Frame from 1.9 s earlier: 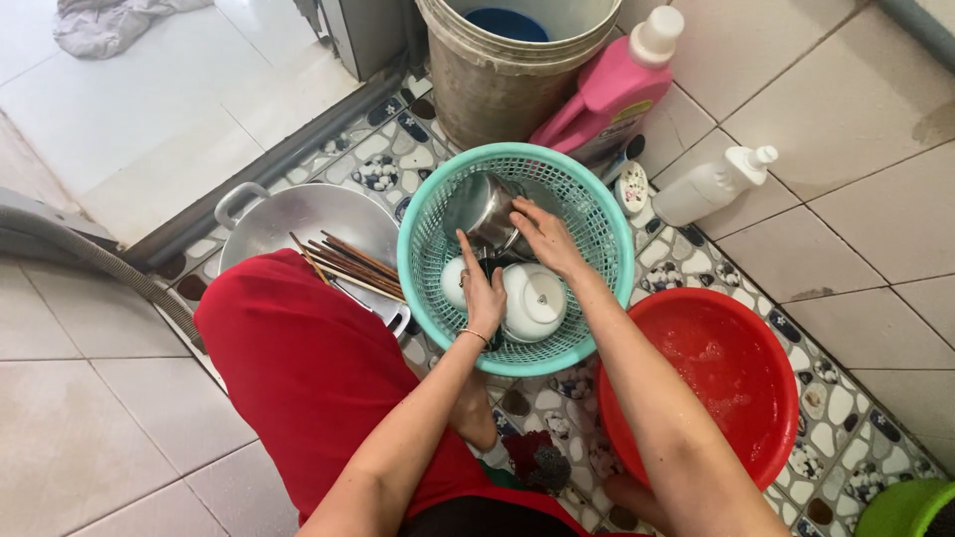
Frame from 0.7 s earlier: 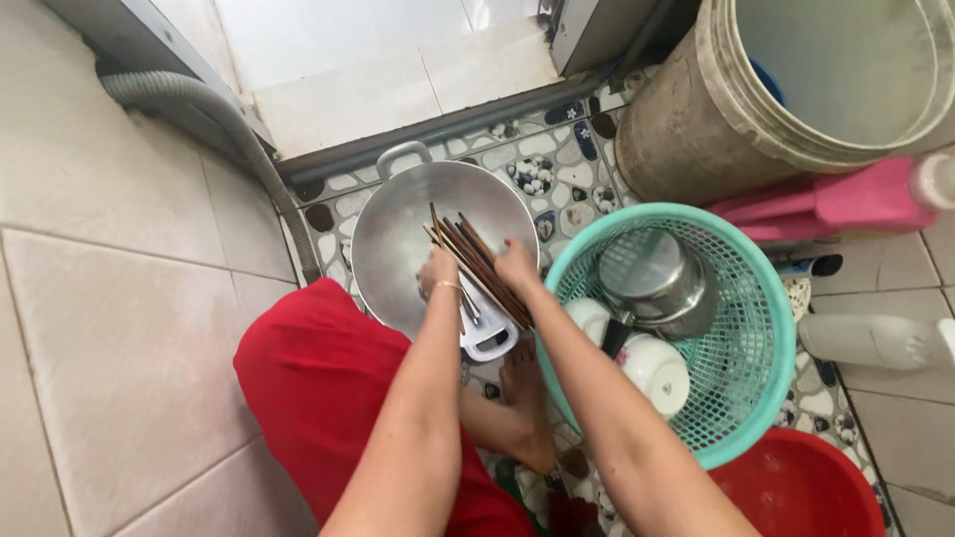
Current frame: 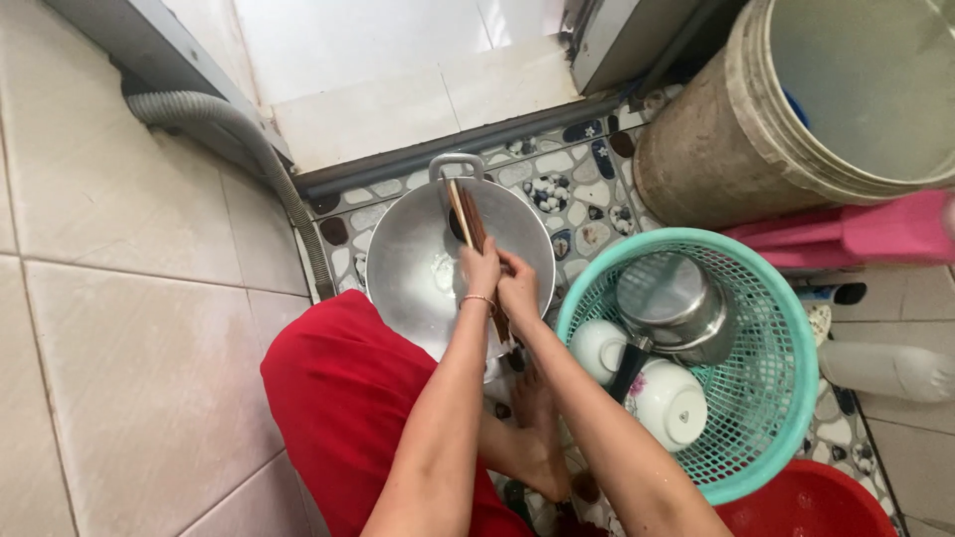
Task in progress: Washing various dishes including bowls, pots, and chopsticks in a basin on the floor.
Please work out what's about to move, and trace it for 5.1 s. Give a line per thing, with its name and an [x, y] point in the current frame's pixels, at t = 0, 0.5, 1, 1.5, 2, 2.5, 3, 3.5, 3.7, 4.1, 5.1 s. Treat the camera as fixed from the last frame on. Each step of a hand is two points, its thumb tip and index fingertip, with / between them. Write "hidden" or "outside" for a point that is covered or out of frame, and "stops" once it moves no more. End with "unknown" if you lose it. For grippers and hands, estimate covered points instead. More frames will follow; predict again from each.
bundle of wooden chopsticks: [477, 251] [669, 328] outside outside outside outside [698, 525] [708, 529] [702, 523] [709, 536] outside
metal spoon: [563, 309] [701, 305] outside outside outside outside outside outside outside outside outside
left hand: [492, 237]/[479, 249] [707, 324]/[702, 333] outside outside outside outside/[755, 536] outside/[737, 533] outside outside outside outside
right hand: [494, 270]/[493, 251] [694, 380]/[721, 350] outside outside outside outside outside outside outside outside outside

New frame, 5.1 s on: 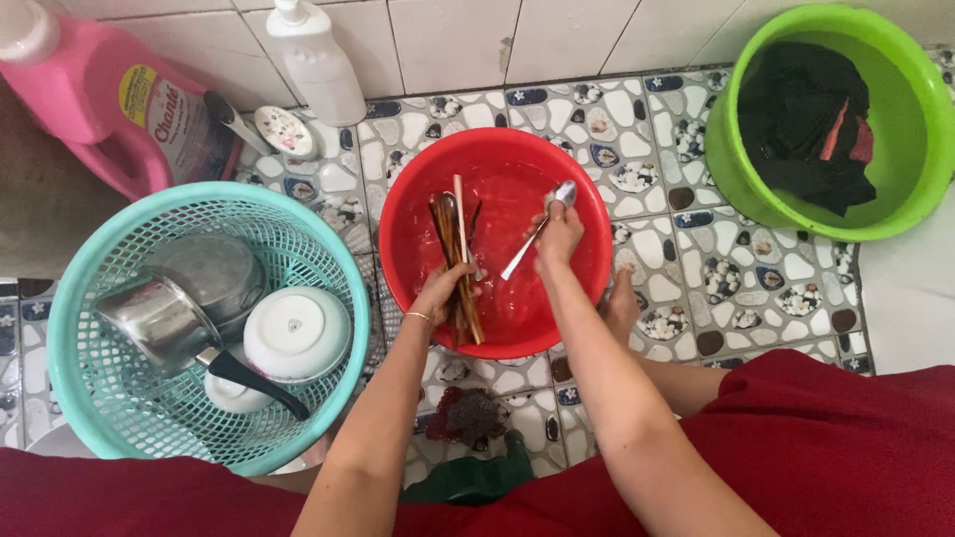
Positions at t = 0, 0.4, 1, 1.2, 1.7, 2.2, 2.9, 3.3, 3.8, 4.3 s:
bundle of wooden chopsticks: [458, 268] [463, 266] [458, 252] [472, 240] [466, 241] [459, 237] [474, 238] [482, 242] [465, 240] [467, 243]
metal spoon: [543, 227] [510, 248] [506, 254] [484, 299] stops
metal spoon: [451, 216] [481, 214] [494, 238] [499, 248] [514, 278] stops
left hand: [475, 266]/[474, 266] [480, 256]/[483, 259] [476, 242]/[477, 250] [481, 239]/[491, 244] [479, 246]/[487, 259] [477, 240]/[480, 247] [489, 248]/[498, 237] [496, 262]/[501, 262] [479, 250]/[484, 260] [485, 254]/[482, 264]
right hand: [549, 205]/[541, 205] [490, 236]/[494, 235] [509, 256]/[519, 250] [523, 197]/[513, 194] [534, 152]/[528, 147] [541, 150]/[537, 143] [465, 197]/[468, 187] [527, 109]/[525, 109] [622, 19]/[606, 12] [479, 146]/[486, 144]

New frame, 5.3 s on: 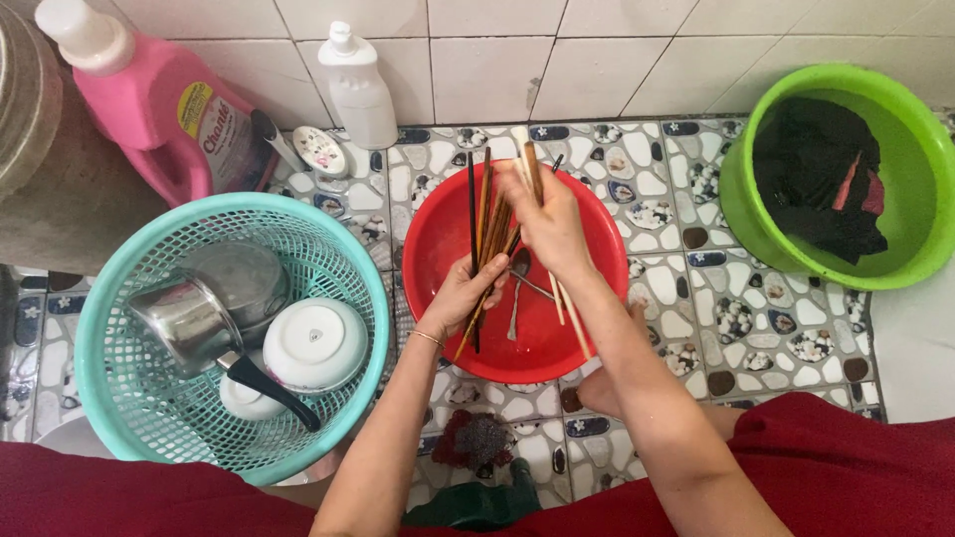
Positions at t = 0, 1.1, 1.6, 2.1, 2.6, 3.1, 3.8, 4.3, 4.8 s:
bundle of wooden chopsticks: [488, 251] [483, 251] [483, 252] [487, 257] [479, 251] [499, 266] [477, 266] [496, 284] [503, 279]
left hand: [502, 259]/[504, 269] [491, 250]/[494, 270] [499, 263]/[500, 272] [500, 260]/[504, 267] [491, 258]/[495, 261] [494, 254]/[518, 275] [492, 261]/[488, 264] [513, 294]/[512, 298] [520, 301]/[515, 295]
right hand: [515, 173]/[507, 169] [585, 124]/[577, 129] [535, 119]/[544, 127] [809, 9]/[769, 48] [516, 197]/[537, 202] [480, 351]/[490, 334] [530, 266]/[544, 240] [505, 237]/[516, 228] [486, 247]/[485, 243]

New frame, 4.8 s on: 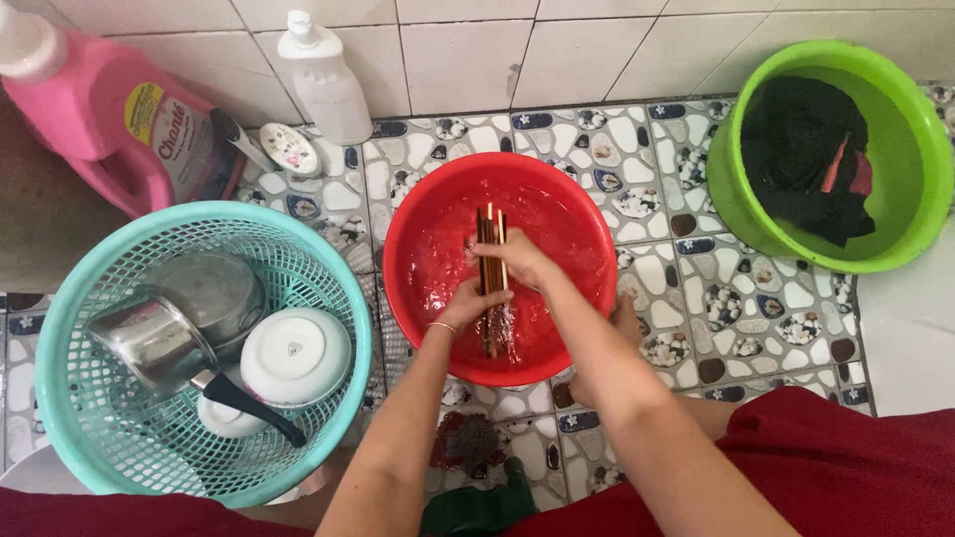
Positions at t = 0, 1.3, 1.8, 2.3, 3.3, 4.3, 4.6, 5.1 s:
bundle of wooden chopsticks: [492, 277] [485, 281] [483, 276] [468, 284] [460, 294] [462, 312] [457, 299] [462, 295]
left hand: [511, 300]/[505, 292] [422, 249]/[466, 243] [436, 264]/[444, 261] [455, 230]/[454, 235] [386, 245]/[428, 252] [380, 242]/[426, 256] [385, 231]/[439, 230] [404, 232]/[442, 237]
right hand: [474, 246]/[472, 242] [440, 255]/[473, 240] [475, 252]/[501, 236] [476, 281]/[478, 264] [482, 288]/[499, 276] [484, 273]/[491, 270] [484, 233]/[485, 230] [546, 231]/[534, 239]

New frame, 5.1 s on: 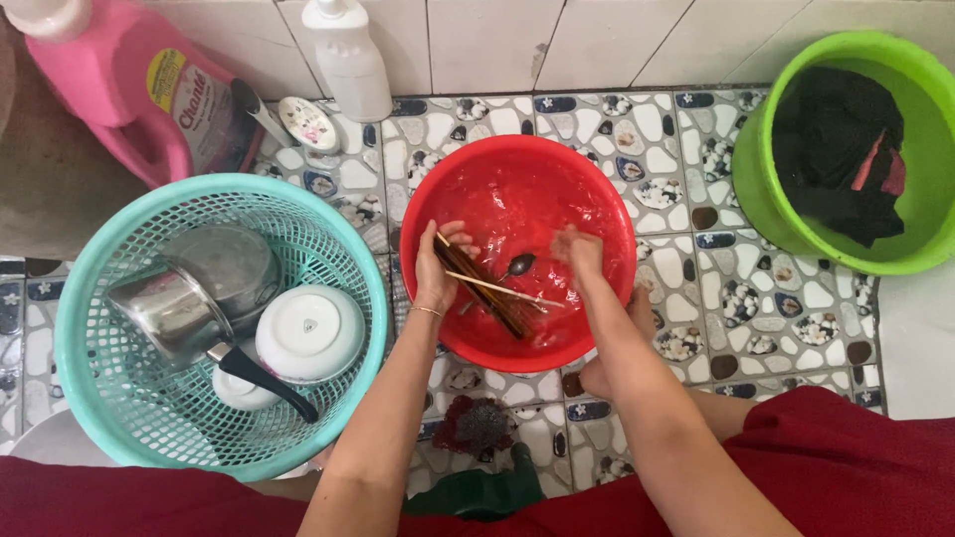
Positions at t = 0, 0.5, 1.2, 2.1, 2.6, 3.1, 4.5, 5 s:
bundle of wooden chopsticks: [480, 286] [497, 284] [481, 280] [490, 283] [500, 277] [494, 257] [523, 277] [522, 276]
left hand: [424, 220]/[462, 227] [421, 220]/[468, 217] [438, 200]/[466, 216] [432, 215]/[477, 217] [465, 218]/[492, 206] [469, 213]/[507, 209] [468, 223]/[481, 200] [461, 214]/[493, 205]
right hand: [565, 225]/[552, 232] [496, 212]/[476, 228] [509, 256]/[500, 258] [550, 209]/[544, 217] [502, 194]/[493, 193] [498, 187]/[515, 178] [481, 235]/[503, 206] [486, 233]/[504, 209]

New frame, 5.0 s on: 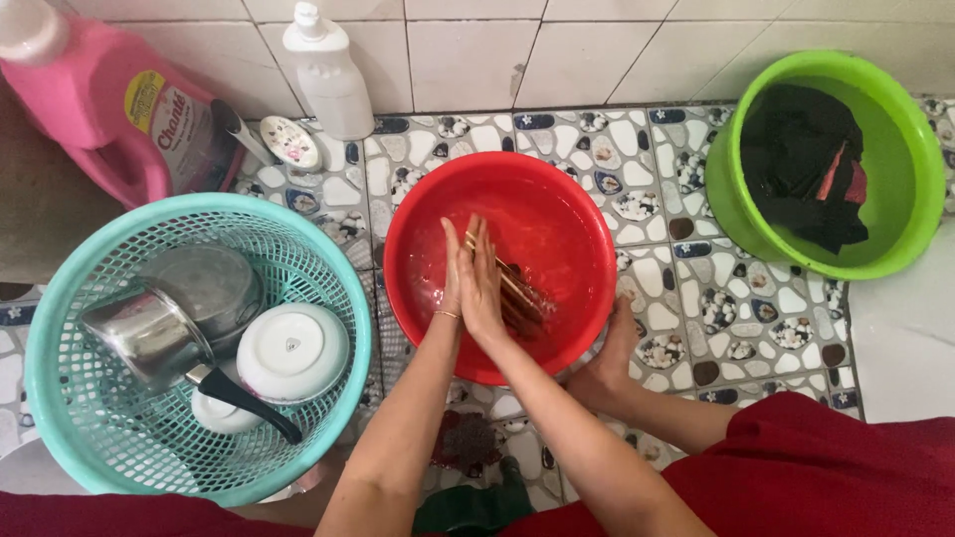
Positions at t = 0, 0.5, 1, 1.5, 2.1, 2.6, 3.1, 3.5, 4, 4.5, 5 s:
bundle of wooden chopsticks: [504, 286] [492, 285] [473, 283] [501, 217] [476, 258] [482, 207] [544, 196] [539, 196] [355, 260] [165, 377] [176, 442]
left hand: [442, 227]/[475, 217] [436, 245]/[453, 235] [461, 267]/[450, 273] [496, 210]/[499, 208] [483, 271]/[482, 271] [504, 203]/[505, 209] [596, 202]/[577, 216] [584, 208]/[568, 222] [330, 212]/[358, 238] [154, 337]/[167, 335] [163, 401]/[167, 401]
right hand: [467, 245]/[485, 221] [494, 301]/[507, 266] [490, 312]/[503, 279] [491, 259]/[502, 244] [478, 303]/[488, 289] [476, 262]/[476, 245] [580, 226]/[523, 208] [566, 226]/[509, 210] [395, 303]/[393, 292] [182, 427]/[200, 421] [200, 494]/[225, 444]

